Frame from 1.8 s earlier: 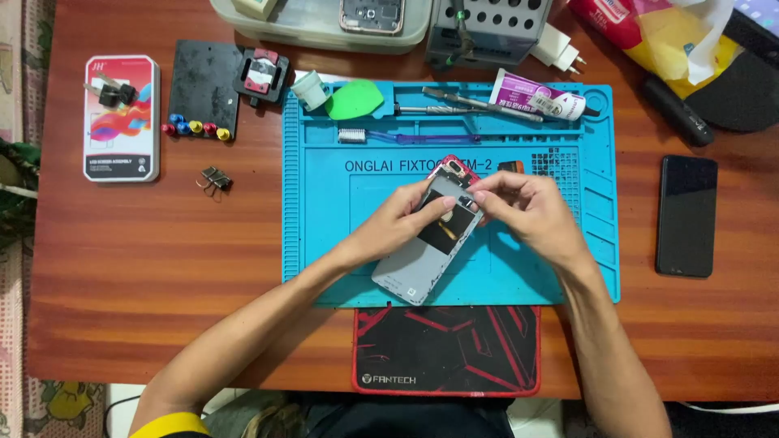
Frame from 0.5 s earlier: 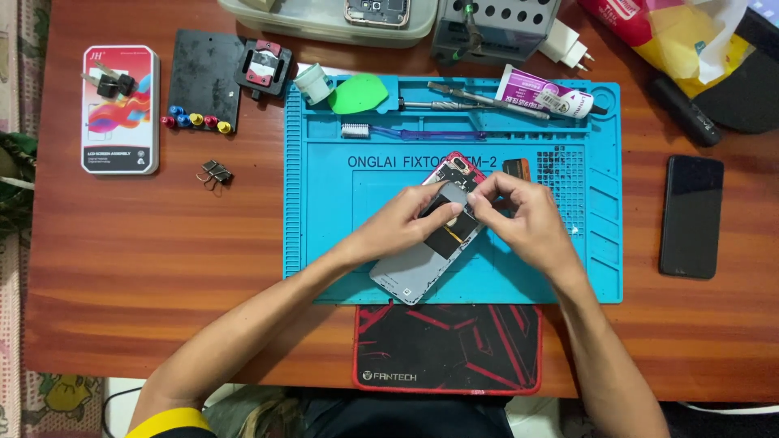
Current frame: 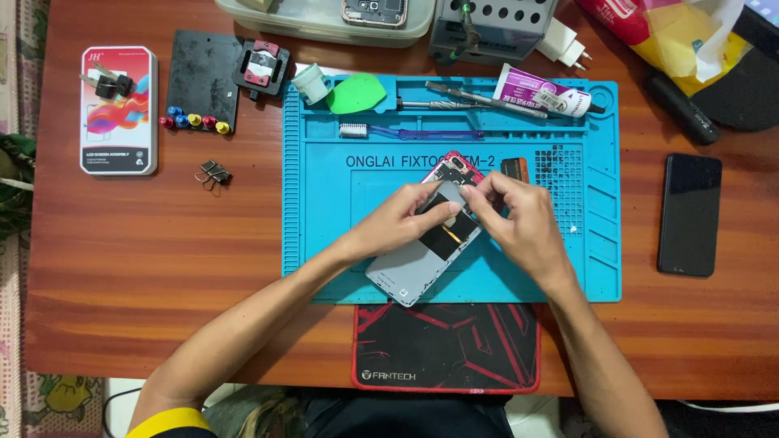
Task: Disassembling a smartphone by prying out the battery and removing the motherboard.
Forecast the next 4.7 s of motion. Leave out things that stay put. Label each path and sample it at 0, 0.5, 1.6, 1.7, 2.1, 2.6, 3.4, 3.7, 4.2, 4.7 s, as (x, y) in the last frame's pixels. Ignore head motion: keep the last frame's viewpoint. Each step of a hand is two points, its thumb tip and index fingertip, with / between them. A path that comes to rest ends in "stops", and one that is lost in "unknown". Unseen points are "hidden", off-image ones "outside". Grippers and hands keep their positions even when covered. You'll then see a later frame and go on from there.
right hand: (464, 188)/(473, 212) (473, 203)/(455, 184) (476, 208)/(463, 200) (473, 205)/(462, 202) (471, 206)/(464, 204) (476, 205)/(465, 204) (472, 212)/(463, 204) (478, 211)/(462, 204) (483, 192)/(468, 182) (472, 200)/(465, 204)

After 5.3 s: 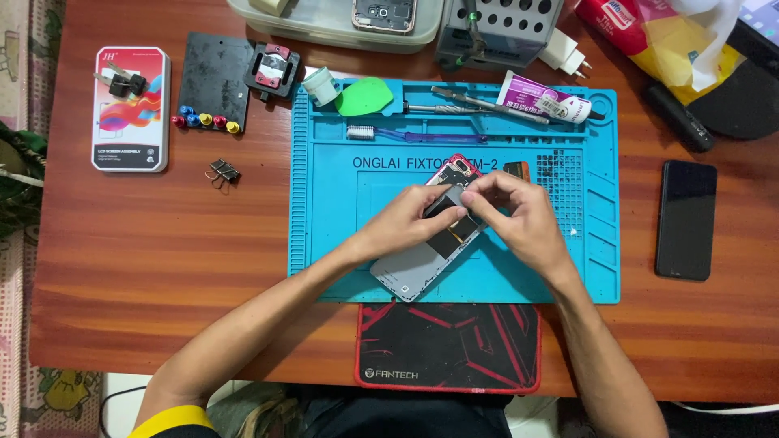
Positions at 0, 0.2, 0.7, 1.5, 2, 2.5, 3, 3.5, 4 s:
grey phone back cover: (427, 243) (426, 242) (427, 246) (419, 171) (417, 185) (420, 188) stops
left hand: (463, 210)/(467, 216) (462, 208)/(466, 218) (467, 222)/(468, 226) (453, 181)/(455, 162) (440, 193)/(449, 180) (445, 196)/(455, 183) (441, 193)/(454, 178) (443, 194)/(459, 183) (444, 196)/(461, 190)
right hand: (463, 197)/(463, 199) (466, 195)/(467, 195) (469, 200)/(472, 177) (473, 194)/(470, 186) (465, 200)/(460, 200) (465, 199)/(461, 204) (466, 206)/(461, 202) (465, 207)/(461, 206) (467, 210)/(462, 210)

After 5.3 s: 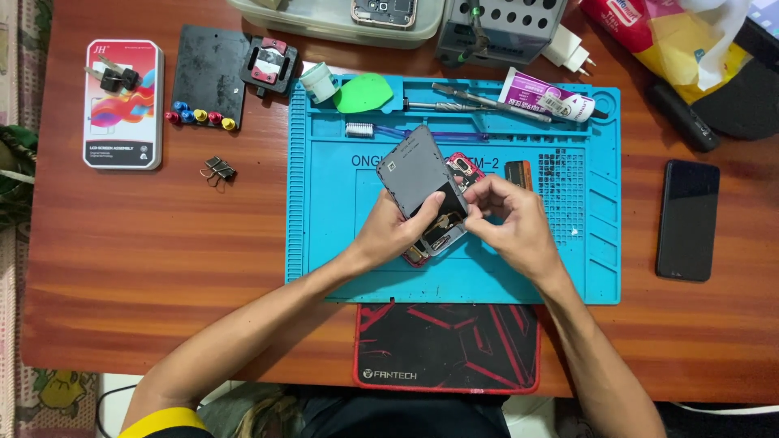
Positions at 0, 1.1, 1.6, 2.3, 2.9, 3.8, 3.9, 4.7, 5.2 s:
grey phone back cover: (422, 189) (421, 186) (428, 190) (432, 199) (433, 196) (441, 211) (440, 211) (441, 215) (449, 226)
left hand: (448, 192)/(453, 208) (445, 195)/(456, 189) (448, 202)/(461, 197) (457, 194)/(438, 225) (449, 191)/(445, 216) (453, 199)/(435, 226) (454, 198)/(435, 226) (458, 200)/(434, 228) (453, 209)/(461, 218)
right hand: (465, 211)/(461, 203) (468, 208)/(459, 202) (463, 199)/(459, 194) (466, 209)/(460, 210) (466, 203)/(458, 206) (488, 183)/(495, 204) (484, 181)/(501, 211) (489, 174)/(489, 205) (465, 192)/(459, 201)

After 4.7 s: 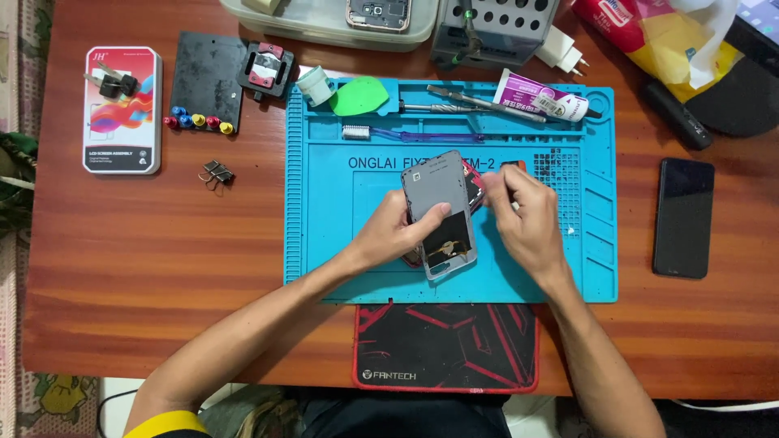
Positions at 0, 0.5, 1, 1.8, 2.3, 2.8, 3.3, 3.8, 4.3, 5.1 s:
grey phone back cover: (438, 214) (447, 226) (445, 227) (437, 227) (430, 251) (428, 252) (426, 252) (426, 253) (427, 253) (434, 254)
left hand: (455, 199)/(431, 227) (450, 208)/(458, 217) (456, 206)/(436, 237) (457, 201)/(452, 219) (456, 228)/(440, 239) (457, 227)/(436, 241) (455, 232)/(438, 242) (454, 231)/(435, 241) (452, 233)/(433, 240) (458, 228)/(429, 243)
right hand: (486, 174)/(486, 205) (462, 191)/(456, 201) (462, 194)/(457, 199) (461, 208)/(467, 214) (464, 202)/(460, 211) (467, 206)/(458, 207) (469, 211)/(462, 212) (463, 210)/(459, 214) (459, 204)/(461, 217) (456, 205)/(457, 211)

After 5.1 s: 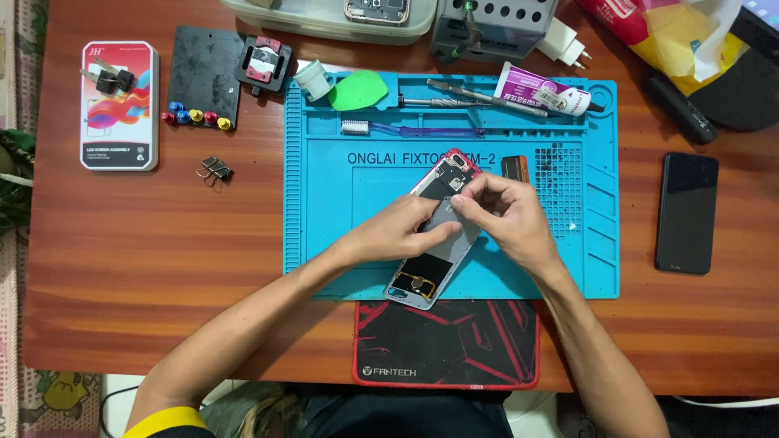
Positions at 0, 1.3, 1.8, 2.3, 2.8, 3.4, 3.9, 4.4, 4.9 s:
grey phone back cover: (433, 251) (436, 248) (427, 256) (422, 256) (421, 261) (450, 160) (405, 175) (411, 186) (410, 187)
left hand: (457, 223)/(428, 240) (464, 231)/(438, 244) (452, 237)/(425, 250) (452, 235)/(424, 252) (452, 241)/(418, 250) (356, 155)/(450, 160) (444, 187)/(438, 180) (451, 200)/(444, 187) (440, 204)/(443, 188)
right hand: (455, 201)/(456, 206) (466, 191)/(460, 194) (458, 199)/(455, 205) (464, 207)/(450, 195) (463, 191)/(457, 208) (514, 154)/(512, 147) (464, 191)/(462, 190) (460, 192)/(456, 201) (461, 201)/(454, 201)

